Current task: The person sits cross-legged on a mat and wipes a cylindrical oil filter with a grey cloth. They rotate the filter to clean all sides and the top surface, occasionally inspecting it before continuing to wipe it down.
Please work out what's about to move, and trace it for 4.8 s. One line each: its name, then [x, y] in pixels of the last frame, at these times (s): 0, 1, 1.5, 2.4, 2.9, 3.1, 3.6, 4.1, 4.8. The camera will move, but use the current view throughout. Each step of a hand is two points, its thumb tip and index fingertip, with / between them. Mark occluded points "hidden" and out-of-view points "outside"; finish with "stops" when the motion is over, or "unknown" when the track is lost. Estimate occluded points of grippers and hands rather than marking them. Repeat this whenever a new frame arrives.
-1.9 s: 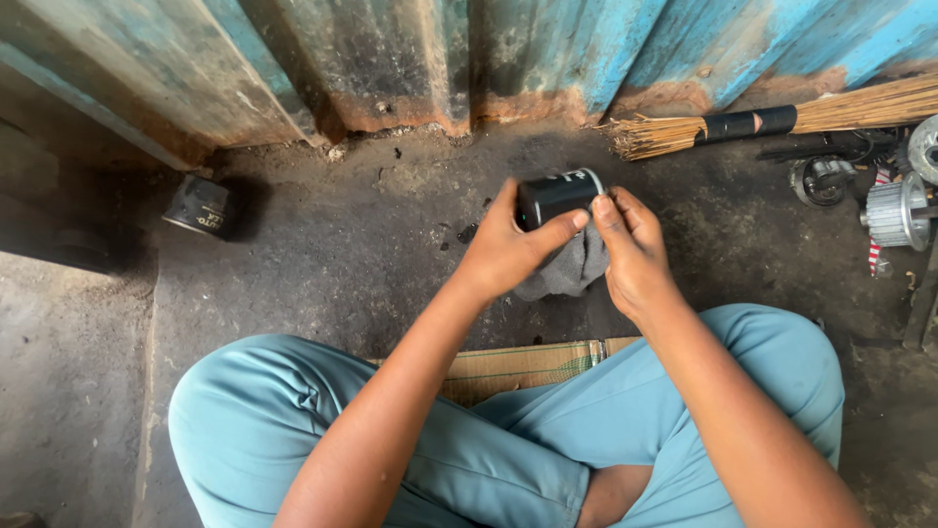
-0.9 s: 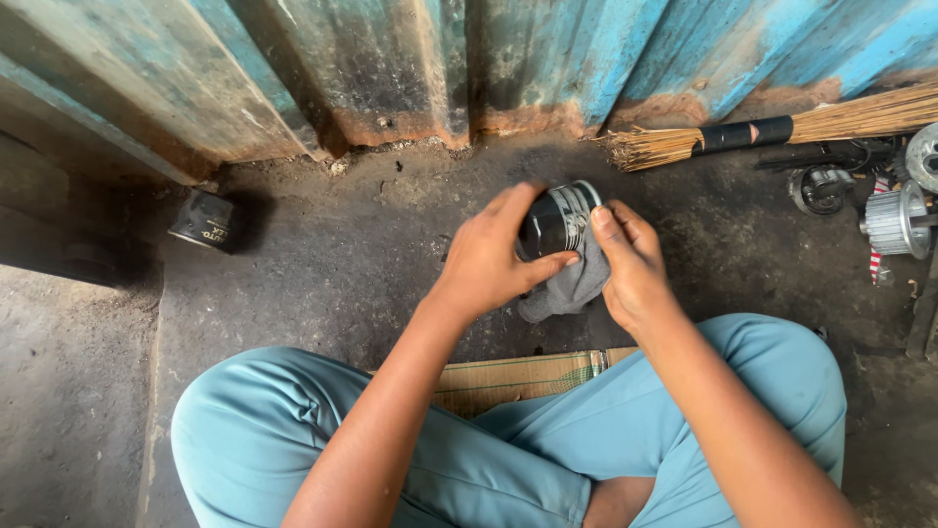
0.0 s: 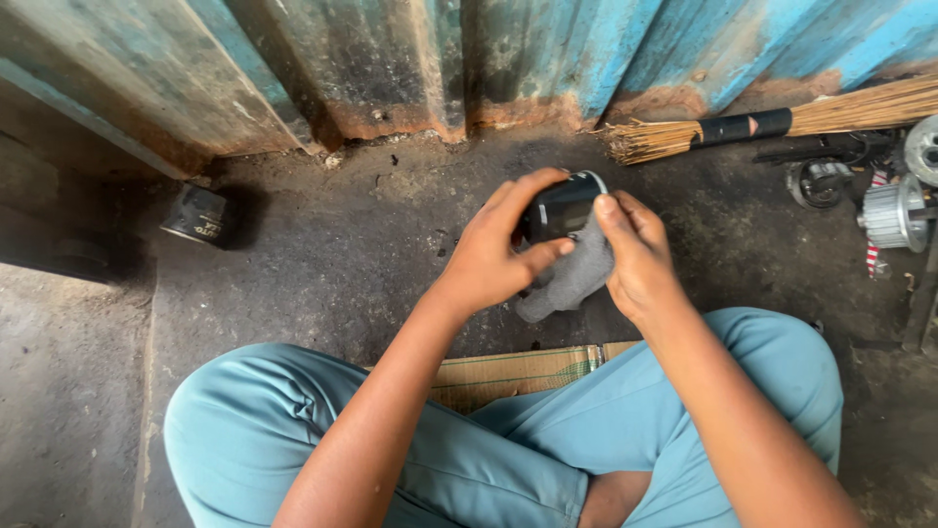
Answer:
black cylindrical oil filter: [563, 207] [543, 221] [542, 225] [552, 212] [552, 210] [555, 205] [559, 204] [550, 211] [548, 216]
grey cloth: [569, 277] [558, 289] [550, 292] [557, 278] stops
left hand: [572, 245]/[552, 180] [566, 220]/[535, 202] [547, 217]/[532, 204] [562, 213]/[537, 169] [547, 197]/[531, 167] [562, 224]/[536, 178] [561, 224]/[546, 172] [556, 221]/[537, 190] [546, 201]/[538, 211]
right hand: [604, 204]/[591, 214] [575, 211]/[575, 227] [575, 217]/[570, 227] [591, 201]/[578, 215] [590, 201]/[583, 216] [595, 201]/[586, 213] [594, 197]/[591, 218] [589, 200]/[578, 214] [581, 204]/[578, 223]

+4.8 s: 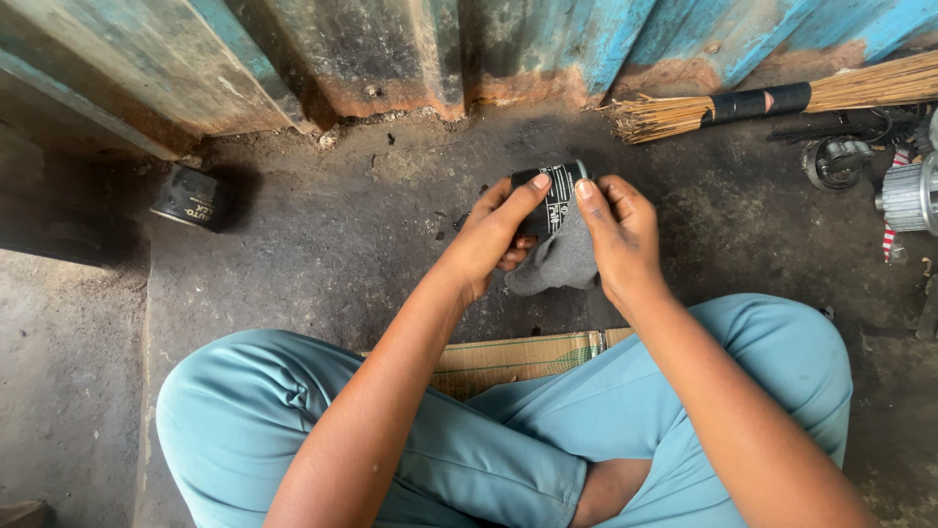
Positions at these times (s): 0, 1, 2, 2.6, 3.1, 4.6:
black cylindrical oil filter: [550, 198] [552, 198] [542, 207] [542, 195] [516, 196] [519, 218]
grey cloth: [560, 257] [563, 260] [560, 267] [566, 256] [607, 194] [609, 229]
left hand: [547, 182]/[540, 193] [547, 185]/[541, 190] [559, 223]/[539, 185] [518, 179]/[523, 186] [474, 156]/[507, 191] [510, 194]/[545, 178]
right hand: [584, 185]/[581, 206] [587, 181]/[586, 202] [590, 187]/[575, 197] [616, 185]/[599, 186] [683, 169]/[672, 171] [685, 181]/[671, 170]

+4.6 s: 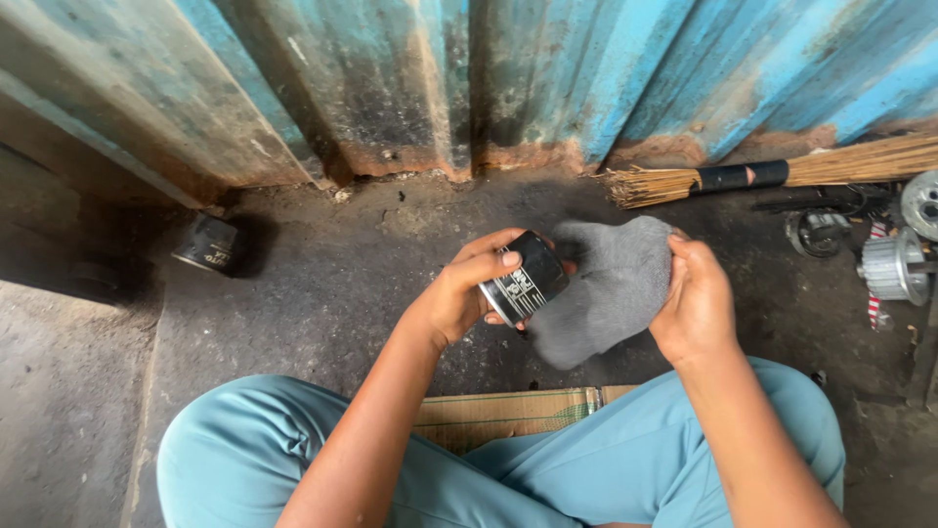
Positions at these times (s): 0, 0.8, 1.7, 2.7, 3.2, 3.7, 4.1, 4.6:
black cylindrical oil filter: [522, 277] [549, 288] [645, 243] [642, 254] [628, 258] [610, 273] stops
grey cloth: [604, 287] [513, 349] [417, 190] [362, 285] [582, 319] [572, 289] [545, 287] [557, 303]
left hand: [515, 257]/[546, 241] [530, 245]/[559, 268] [401, 229]/[407, 201] [335, 228]/[315, 192] [578, 276]/[588, 215] [591, 294]/[576, 214] [545, 268]/[531, 202] [535, 268]/[524, 207]
right hand: [673, 247]/[660, 237] [565, 287]/[550, 255] [698, 223]/[656, 217] [690, 230]/[655, 228] [673, 232]/[636, 242] [637, 255]/[619, 230] [649, 242]/[606, 222] [637, 253]/[602, 243]

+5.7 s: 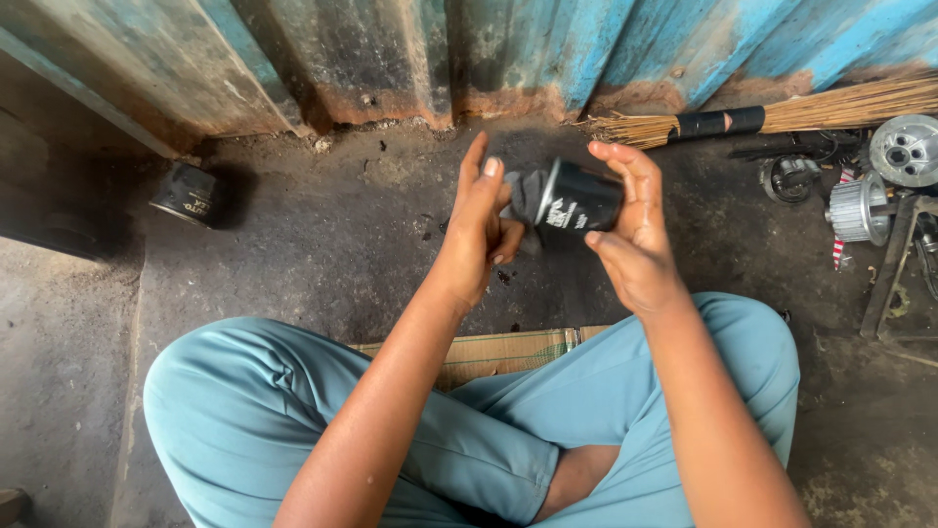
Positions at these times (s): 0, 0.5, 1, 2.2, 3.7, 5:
black cylindrical oil filter: [580, 199] [548, 228] [560, 209] [563, 193] [568, 207] [583, 207]
grey cloth: [523, 201] [504, 228] [503, 217] [501, 179] [515, 196] [525, 169]
left hand: [494, 165]/[482, 135] [523, 207]/[483, 184] [530, 217]/[496, 177] [538, 213]/[490, 137] [541, 217]/[518, 160] [556, 230]/[531, 163]
right hand: [595, 239]/[614, 152] [595, 193]/[568, 206] [584, 255]/[570, 184] [581, 223]/[582, 170] [609, 205]/[576, 210] [596, 235]/[602, 185]

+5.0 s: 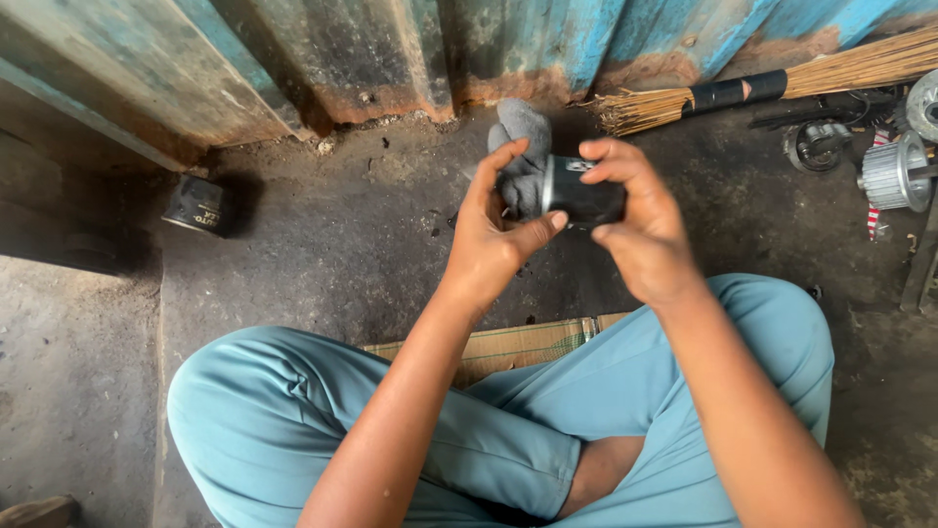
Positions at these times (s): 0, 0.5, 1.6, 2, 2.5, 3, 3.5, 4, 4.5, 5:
black cylindrical oil filter: [583, 191] [573, 186] [640, 221] [639, 234] [646, 220] [645, 219] [647, 211] [633, 219] [623, 232] [624, 226]
grey cloth: [520, 154] [484, 178] [386, 329] [408, 215] [404, 226] [431, 242] [423, 194] [560, 259] [551, 243] [582, 254]
left hand: [557, 217]/[526, 146] [552, 224]/[532, 132] [402, 241]/[411, 211] [382, 206]/[398, 178] [381, 170]/[363, 89] [409, 173]/[400, 158] [384, 172]/[370, 108] [553, 234]/[550, 139] [609, 294]/[616, 172] [580, 276]/[579, 170]
right hand: [598, 221]/[603, 167] [608, 207]/[590, 173] [682, 178]/[629, 158] [683, 188]/[632, 161] [686, 173]/[633, 146] [684, 172]/[632, 155] [685, 166]/[635, 152] [670, 174]/[620, 162] [667, 184]/[628, 175] [657, 182]/[634, 176]

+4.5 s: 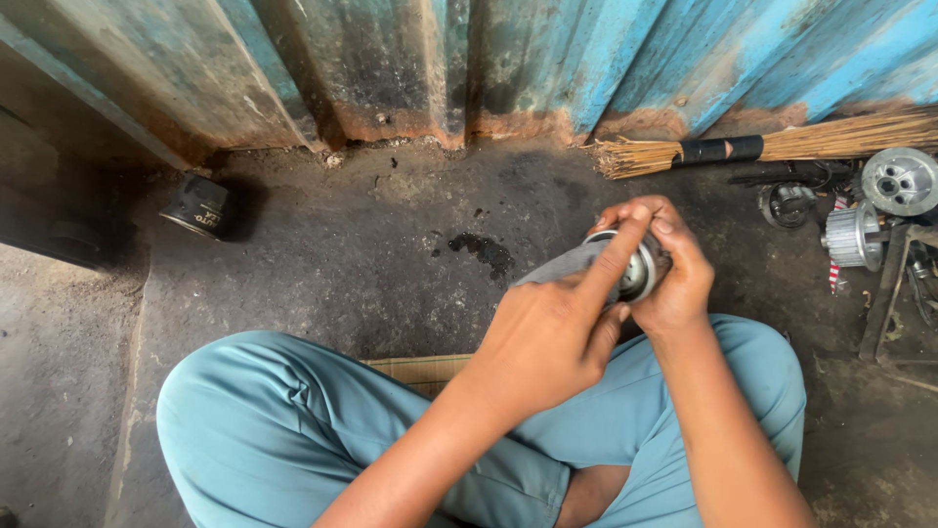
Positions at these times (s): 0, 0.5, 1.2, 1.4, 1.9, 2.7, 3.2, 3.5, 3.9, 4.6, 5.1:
black cylindrical oil filter: [624, 264] [627, 259] [636, 255] [635, 254] [612, 258] [618, 276] [632, 282] [640, 247] [632, 248] [650, 243] [666, 252]
grey cloth: [567, 268] [595, 281] [530, 259] [588, 336] [599, 298] [606, 317] [607, 332] [576, 293] [576, 270] [601, 236] [627, 247]
left hand: [617, 320]/[633, 209] [592, 301]/[597, 204] [544, 259]/[554, 163] [577, 324]/[616, 224] [587, 284]/[606, 239] [598, 311]/[614, 252] [587, 297]/[577, 280] [571, 280]/[576, 246] [583, 276]/[538, 183] [606, 282]/[544, 184] [621, 313]/[616, 220]
right hand: [668, 223]/[631, 213] [659, 221]/[637, 214] [680, 216]/[651, 210] [674, 216]/[643, 211] [632, 223]/[602, 220] [633, 251]/[602, 230] [660, 249]/[631, 250] [702, 211]/[675, 198] [701, 215]/[675, 195] [697, 206]/[655, 191] [697, 211]/[658, 198]

